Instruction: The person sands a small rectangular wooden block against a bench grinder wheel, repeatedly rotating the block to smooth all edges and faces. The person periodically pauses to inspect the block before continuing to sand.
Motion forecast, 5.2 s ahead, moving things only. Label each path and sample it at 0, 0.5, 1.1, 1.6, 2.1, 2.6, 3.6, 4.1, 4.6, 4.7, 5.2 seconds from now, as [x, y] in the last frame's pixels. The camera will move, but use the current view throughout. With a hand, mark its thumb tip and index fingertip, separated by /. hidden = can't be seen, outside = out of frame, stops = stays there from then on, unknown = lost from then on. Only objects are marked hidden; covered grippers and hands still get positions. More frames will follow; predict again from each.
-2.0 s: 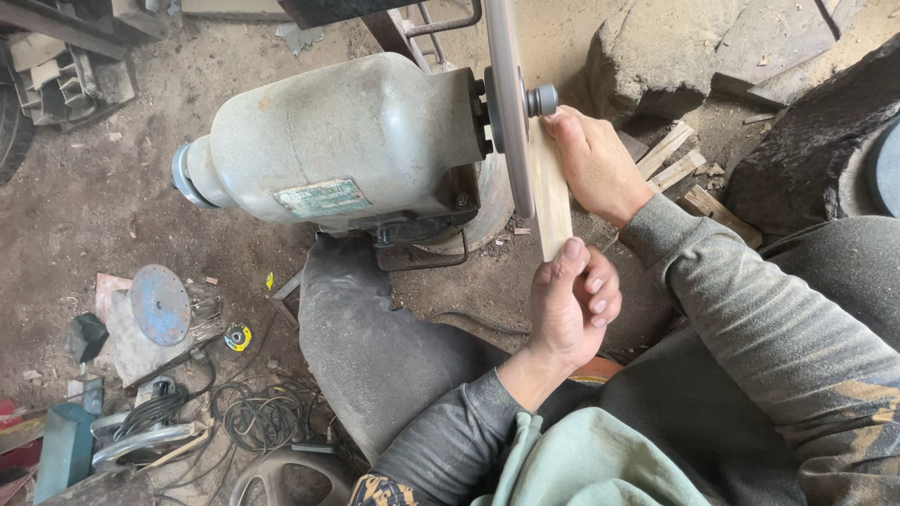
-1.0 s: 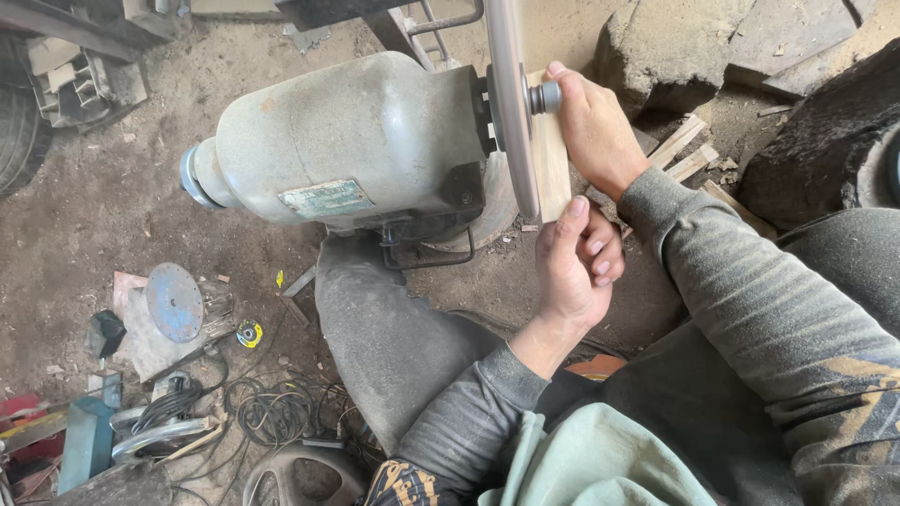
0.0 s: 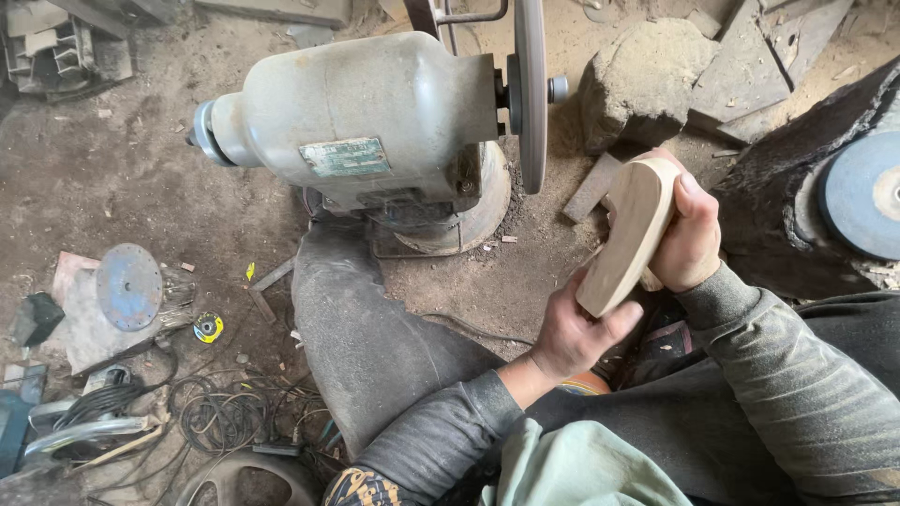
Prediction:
pale curved wooden block: [631, 233] [566, 217] [556, 169] [553, 138] [554, 120] [564, 202] [674, 218] [652, 221] [562, 206] [563, 201] [562, 192]
left hand: [631, 310]/[616, 279] [586, 278]/[592, 315] [574, 217]/[579, 269] [580, 175]/[574, 223] [590, 163]/[580, 204] [555, 254]/[584, 278] [679, 310]/[637, 249] [684, 322]/[659, 292] [589, 255]/[592, 277] [586, 252]/[592, 274] [586, 242]/[591, 272]
right hand: [687, 175]/[630, 168] [579, 146]/[567, 176] [561, 122]/[564, 117] [566, 97]/[557, 76] [565, 59]/[557, 62] [578, 139]/[564, 163] [730, 152]/[691, 141] [701, 153]/[657, 151] [577, 135]/[574, 148] [576, 128]/[575, 140] [578, 120]/[579, 137]

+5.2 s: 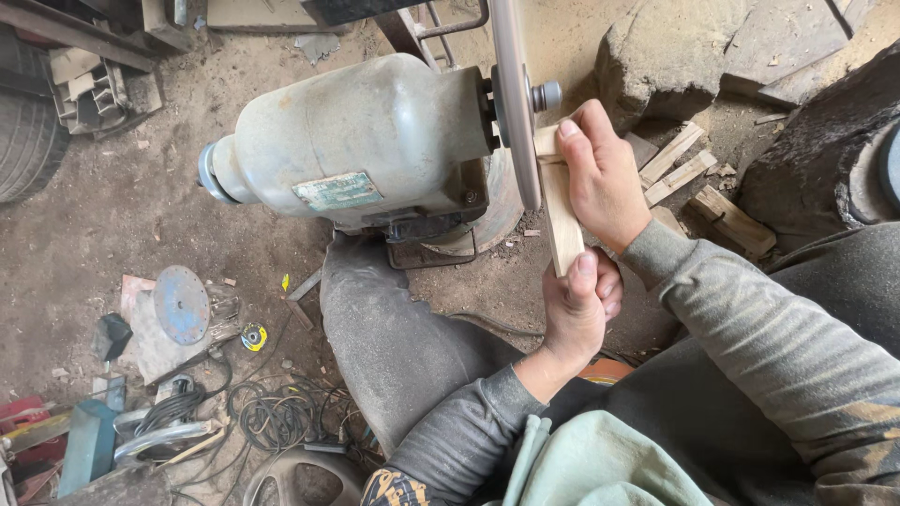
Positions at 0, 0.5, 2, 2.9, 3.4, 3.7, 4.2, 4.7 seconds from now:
pale curved wooden block: [557, 201] [555, 204] [548, 144] [548, 135] [591, 203] [683, 230] [670, 261] [668, 267]
left hand: [583, 254]/[594, 281] [583, 256]/[592, 283] [596, 200]/[576, 229] [594, 193]/[575, 229] [595, 269]/[605, 262] [625, 271]/[614, 218] [643, 260]/[669, 244] [633, 258]/[667, 249]
right hand: [569, 124]/[571, 140] [562, 129]/[567, 138] [562, 68]/[565, 83] [561, 59]/[560, 71] [665, 153]/[629, 140] [760, 234]/[741, 206] [730, 296]/[720, 263] [703, 243]/[692, 198]

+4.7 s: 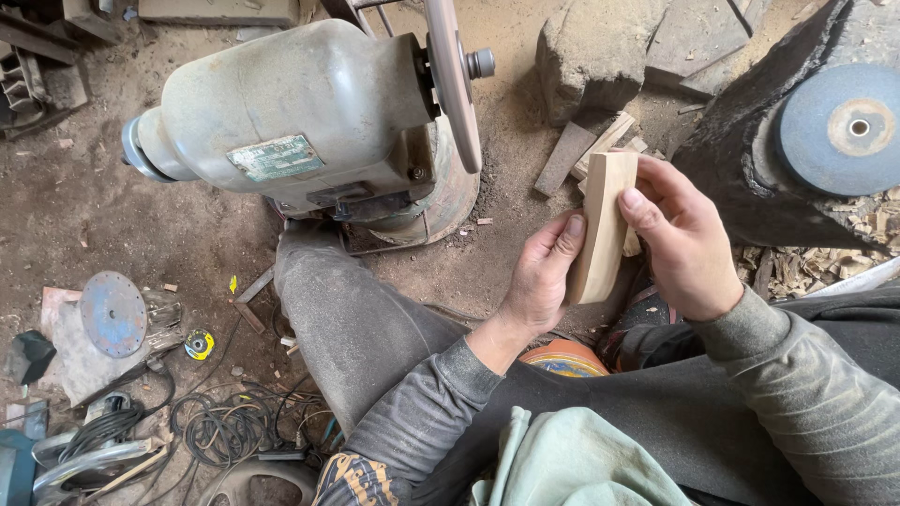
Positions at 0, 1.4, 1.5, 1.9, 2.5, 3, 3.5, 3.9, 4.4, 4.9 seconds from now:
pale curved wooden block: [603, 226] [590, 171] [578, 158] [525, 139] [515, 126] [510, 128] [507, 134] [516, 152] [510, 134] [508, 137]
left hand: [572, 221]/[604, 214] [535, 205]/[596, 230] [562, 220]/[572, 196] [520, 190]/[525, 191] [512, 179]/[520, 193] [508, 180]/[514, 187] [503, 185]/[508, 191] [526, 202]/[528, 197] [525, 180]/[527, 185] [518, 180]/[527, 187]
right hand: [628, 195]/[618, 158] [600, 151]/[626, 84] [586, 147]/[614, 87] [533, 123]/[553, 66] [518, 114]/[545, 62] [512, 113]/[537, 64] [512, 116]/[529, 66] [530, 127]/[534, 72] [525, 90]/[517, 64] [518, 88]/[515, 64]

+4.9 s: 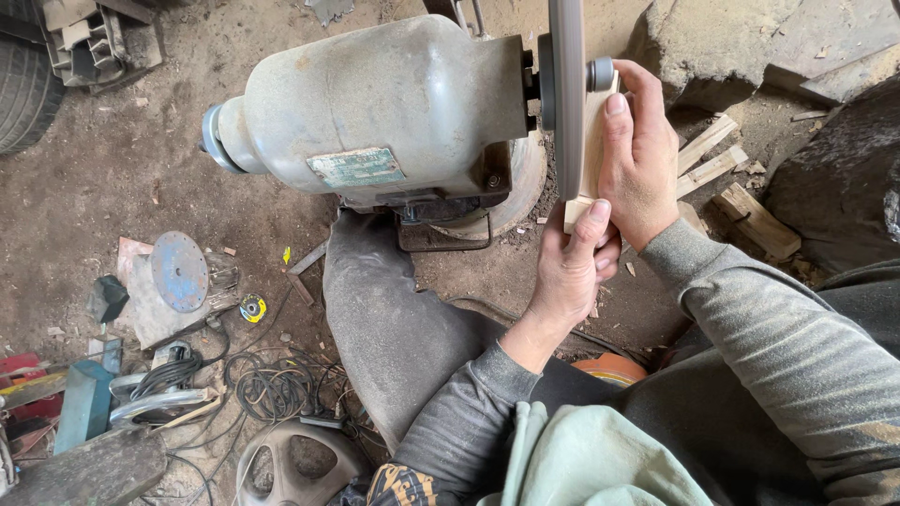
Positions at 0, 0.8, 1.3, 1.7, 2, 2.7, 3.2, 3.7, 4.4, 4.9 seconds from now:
pale curved wooden block: [592, 152] [579, 187] [606, 218] [601, 157] [600, 150] [580, 195] [607, 264] [628, 175] [614, 147] [595, 146]
left hand: [599, 206]/[602, 207] [583, 238]/[586, 249] [625, 285]/[598, 262] [605, 215]/[608, 215] [602, 208]/[610, 205] [588, 247]/[590, 256] [597, 312]/[619, 312] [627, 239]/[620, 237] [612, 213]/[586, 207] [602, 209]/[579, 206]
right hand: [616, 98]/[614, 66] [599, 138]/[604, 104] [647, 182]/[639, 148] [628, 112]/[631, 84] [622, 99]/[627, 73] [591, 146]/[602, 115] [631, 223]/[633, 184] [666, 128]/[654, 79] [637, 120]/[658, 70] [610, 113]/[638, 62]

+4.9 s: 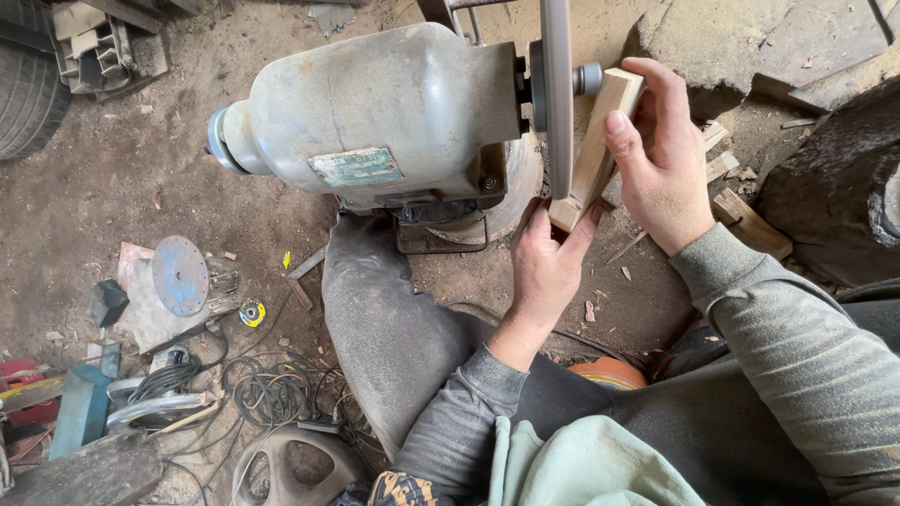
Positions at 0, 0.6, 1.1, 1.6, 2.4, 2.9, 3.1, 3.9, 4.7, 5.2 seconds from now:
pale curved wooden block: [593, 150] [582, 166] [569, 210] [610, 203] [586, 199] [598, 199] [611, 196] [604, 203] [587, 170] [630, 206]
left hand: [600, 213]/[578, 210] [588, 221]/[574, 219] [579, 262]/[567, 272] [596, 258]/[564, 214] [588, 247]/[585, 261] [584, 249]/[623, 250] [589, 243]/[634, 256] [616, 252]/[641, 274] [584, 216]/[624, 239] [646, 276]/[616, 242]
right hand: [607, 118]/[634, 69] [585, 126]/[605, 83] [578, 173]/[592, 136] [649, 178]/[652, 131] [597, 138]/[607, 127] [630, 142]/[617, 118] [658, 152]/[618, 145] [602, 162]/[608, 123] [590, 106]/[594, 98] [669, 171]/[652, 123]

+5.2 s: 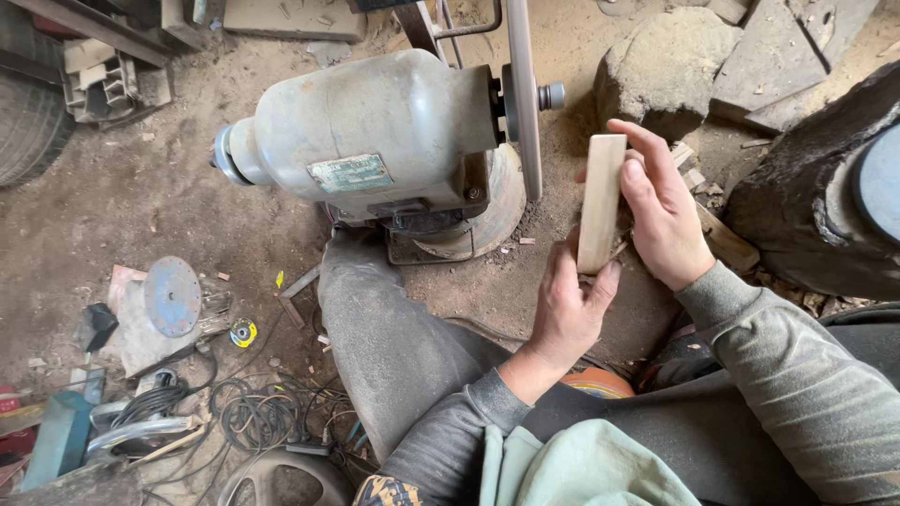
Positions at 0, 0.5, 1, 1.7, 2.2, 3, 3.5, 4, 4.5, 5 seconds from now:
pale curved wooden block: [599, 204] [594, 230] [577, 233] [567, 208] [574, 216] [578, 193] [634, 245] [593, 214] [585, 198] [574, 191]
left hand: [616, 267]/[590, 240] [633, 282]/[605, 250] [626, 278]/[605, 255] [614, 256]/[598, 251] [625, 268]/[613, 266] [617, 254]/[604, 242] [599, 230]/[586, 180] [581, 195]/[572, 167] [573, 167]/[573, 155] [580, 171]/[577, 164]
right hand: [629, 170]/[613, 130] [601, 193]/[594, 155] [572, 188]/[567, 161] [568, 145]/[571, 137] [569, 163]/[579, 140] [572, 130]/[572, 132] [606, 212]/[594, 191] [608, 225]/[602, 202] [596, 205]/[592, 182] [583, 193]/[578, 167]

